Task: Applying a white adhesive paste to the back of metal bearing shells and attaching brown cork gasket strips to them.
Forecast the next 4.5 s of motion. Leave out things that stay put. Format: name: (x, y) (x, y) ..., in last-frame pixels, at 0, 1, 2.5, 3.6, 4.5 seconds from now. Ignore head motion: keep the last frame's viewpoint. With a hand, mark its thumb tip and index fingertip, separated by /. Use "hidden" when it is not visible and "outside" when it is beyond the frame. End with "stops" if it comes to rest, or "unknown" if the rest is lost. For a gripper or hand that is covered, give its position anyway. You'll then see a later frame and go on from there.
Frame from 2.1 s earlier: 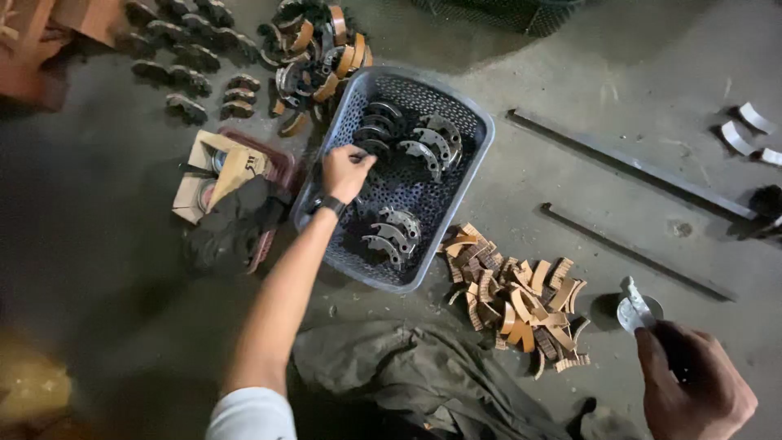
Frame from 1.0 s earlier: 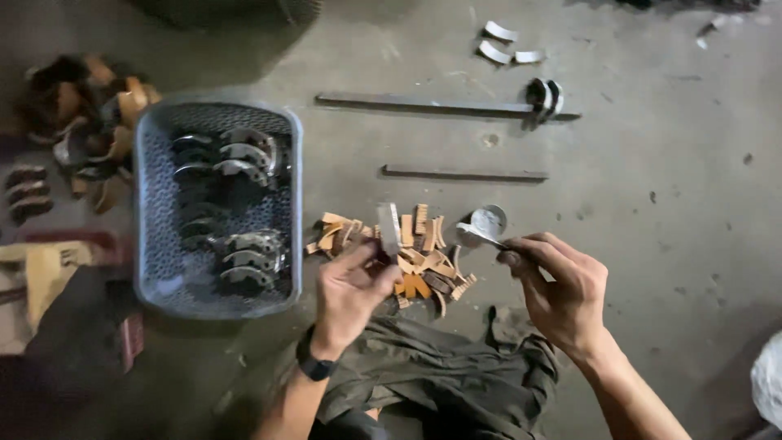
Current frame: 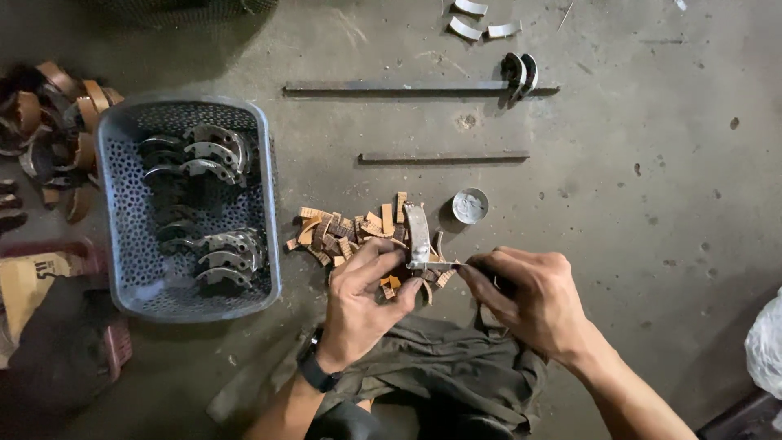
metal spatula with dark handle: (455, 265) (485, 229) (485, 191) (419, 248) (463, 270)
curved metal shoe: (417, 235) (429, 257) (501, 82) stops
curved metal shoe: hidden hidden hidden (274, 281) (412, 254)
left hand: (415, 284)/(405, 258) (413, 299)/(417, 275) (255, 114)/(240, 103) (283, 290)/(287, 278) (411, 308)/(410, 280)
right hand: (471, 274)/(468, 265) (491, 246)/(487, 255) (490, 203)/(493, 201) (433, 262)/(434, 251) (480, 281)/(478, 277)

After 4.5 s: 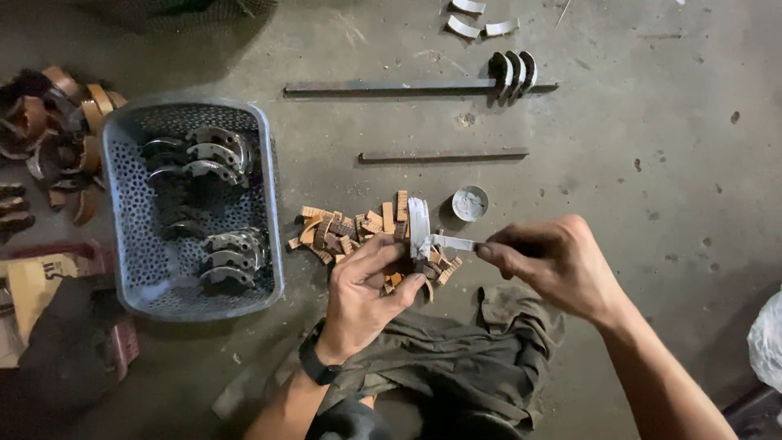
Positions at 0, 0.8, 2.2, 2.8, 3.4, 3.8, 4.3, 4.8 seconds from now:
metal spatula with dark handle: (469, 246) (472, 249) (463, 258) (469, 250) (471, 249) (507, 216) (524, 173) (522, 210)
curved metal shoe: (419, 230) (438, 253) (430, 233) (426, 234) (441, 248) (449, 255) (461, 157) (475, 68)
left hand: (419, 282)/(418, 254) (421, 295)/(422, 270) (427, 278)/(421, 254) (423, 279)/(421, 255) (426, 287)/(429, 262) (435, 293)/(439, 267) (455, 181)/(452, 179) (475, 85)/(472, 80)
right hand: (486, 255)/(484, 253) (484, 251)/(485, 249) (480, 264)/(481, 258) (485, 262)/(481, 260) (487, 256)/(485, 249) (518, 226)/(510, 238) (522, 188)/(526, 178) (524, 220)/(525, 214)

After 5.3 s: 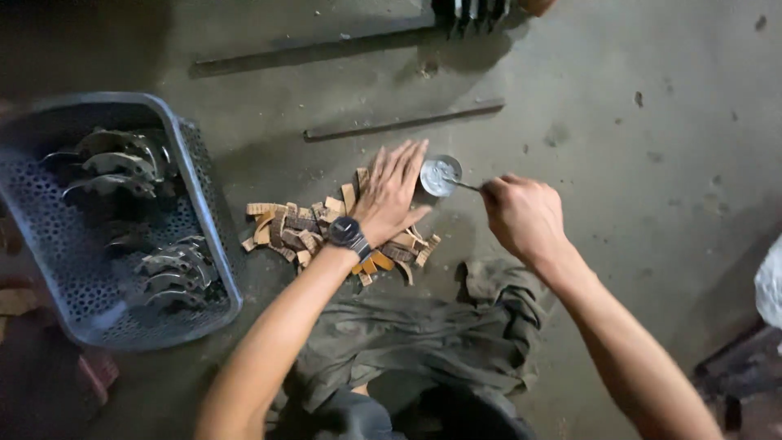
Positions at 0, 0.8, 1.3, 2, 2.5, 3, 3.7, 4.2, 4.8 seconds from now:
metal spatula with dark handle: (469, 187) (449, 214) (457, 186) (471, 188) (509, 198) (456, 301) (454, 322) (461, 299) (458, 326)
curved metal shoe: hidden hidden hidden (102, 258) (129, 342) (395, 424) (401, 413) (407, 418) (404, 402)
left hand: (434, 212)/(422, 141) (438, 211)/(436, 150) (298, 225)/(273, 202) (149, 238)/(139, 249) (222, 305)/(222, 288) (408, 342)/(395, 312) (411, 342)/(398, 313) (415, 347)/(401, 318) (410, 339)/(398, 309)
right hand: (487, 193)/(486, 190) (463, 218)/(459, 219) (461, 200)/(464, 188) (479, 203)/(491, 196) (510, 222)/(503, 209) (480, 320)/(472, 315) (480, 338)/(475, 323) (488, 317)/(486, 305) (486, 344)/(482, 328)

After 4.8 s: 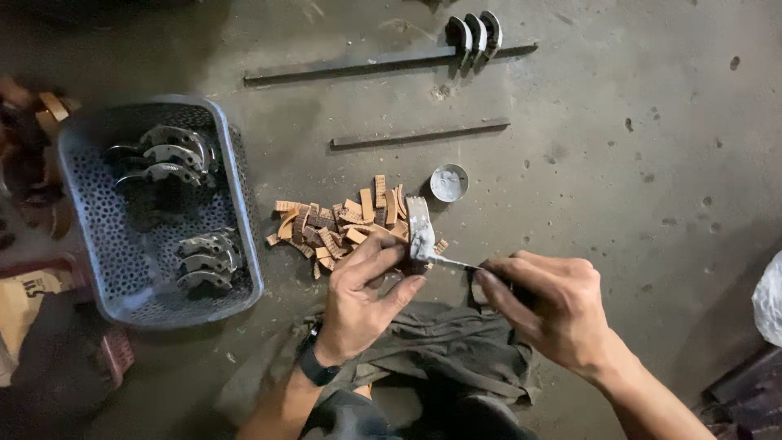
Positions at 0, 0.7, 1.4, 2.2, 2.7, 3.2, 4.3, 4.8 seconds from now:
metal spatula with dark handle: (462, 265) (463, 242) (455, 247) (501, 165) (477, 180) (434, 193) (430, 183) (391, 189)
curved metal shoe: (419, 230) (431, 246) (429, 227) (438, 29) (439, 40) stops
curved brown cork strip: hidden hidden hidden hidden (355, 188) (346, 195) (373, 194) (383, 242)
left hand: (421, 282)/(412, 258) (418, 288)/(416, 263) (414, 279)/(421, 252) (436, 70)/(429, 64) (360, 192)/(354, 193) (336, 200)/(336, 187) (380, 225)/(354, 219) (384, 213)/(403, 194)
right hand: (485, 278)/(482, 266) (485, 252)/(478, 246) (481, 255)/(476, 237) (503, 180)/(500, 173) (482, 199)/(479, 192) (446, 213)/(441, 218) (438, 194)/(435, 188) (408, 211)/(402, 197)

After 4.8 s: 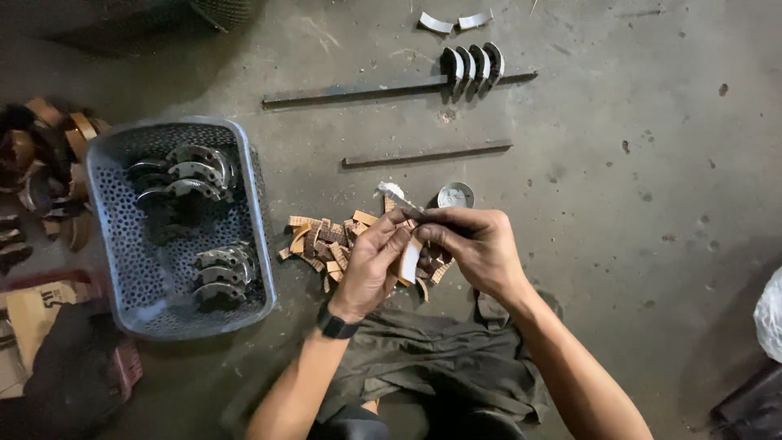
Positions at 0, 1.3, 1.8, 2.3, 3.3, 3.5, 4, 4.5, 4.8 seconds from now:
metal spatula with dark handle: (411, 209) (453, 195) (479, 231) (486, 221) (440, 240) (409, 243) (417, 238) (453, 216) (425, 216)
curved brown cork strip: (411, 258) (424, 208) outside outside (433, 12) stops
curved brown cork strip: hidden hidden hidden hidden (352, 216) (380, 230) (385, 231) (394, 262) (409, 256)
left hand: (404, 232)/(421, 214) (410, 240)/(394, 233) (417, 18)/(406, 13) unknown
right hand: (427, 230)/(421, 217) (465, 212)/(463, 206) (486, 239)/(494, 233) (487, 229)/(498, 216) (453, 253)/(444, 262) (427, 257)/(422, 271) (434, 253)/(435, 247) (459, 237)/(453, 230) (434, 242)/(431, 229)

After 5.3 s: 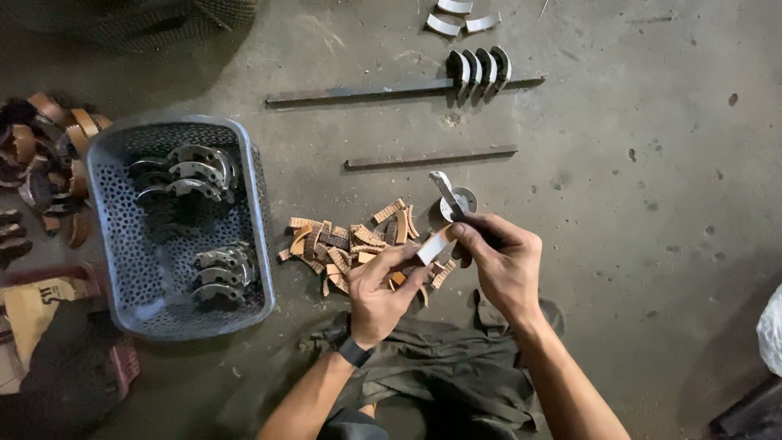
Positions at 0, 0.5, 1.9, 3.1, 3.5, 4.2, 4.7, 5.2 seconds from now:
metal spatula with dark handle: (453, 204) (432, 236) (476, 206) (462, 229) (452, 231) (434, 230) (444, 223) (423, 230)
curved brown cork strip: (436, 243) (408, 227) hidden (392, 23) stops
curved brown cork strip: hidden hidden hidden (393, 223) (400, 239) (413, 221) (412, 236) (415, 272)
left hand: (426, 269)/(414, 244) (405, 256)/(388, 246) (359, 36)/(351, 51) (374, 221)/(376, 207) (382, 233)/(383, 213) (412, 252)/(390, 244) (413, 259)/(392, 256) (407, 246)/(418, 228)
right hand: (461, 227)/(457, 220) (448, 250)/(442, 255) (487, 217)/(482, 215) (470, 244)/(472, 232) (467, 247)/(458, 250) (452, 243)/(446, 252) (460, 235)/(461, 230) (444, 248)/(439, 233)

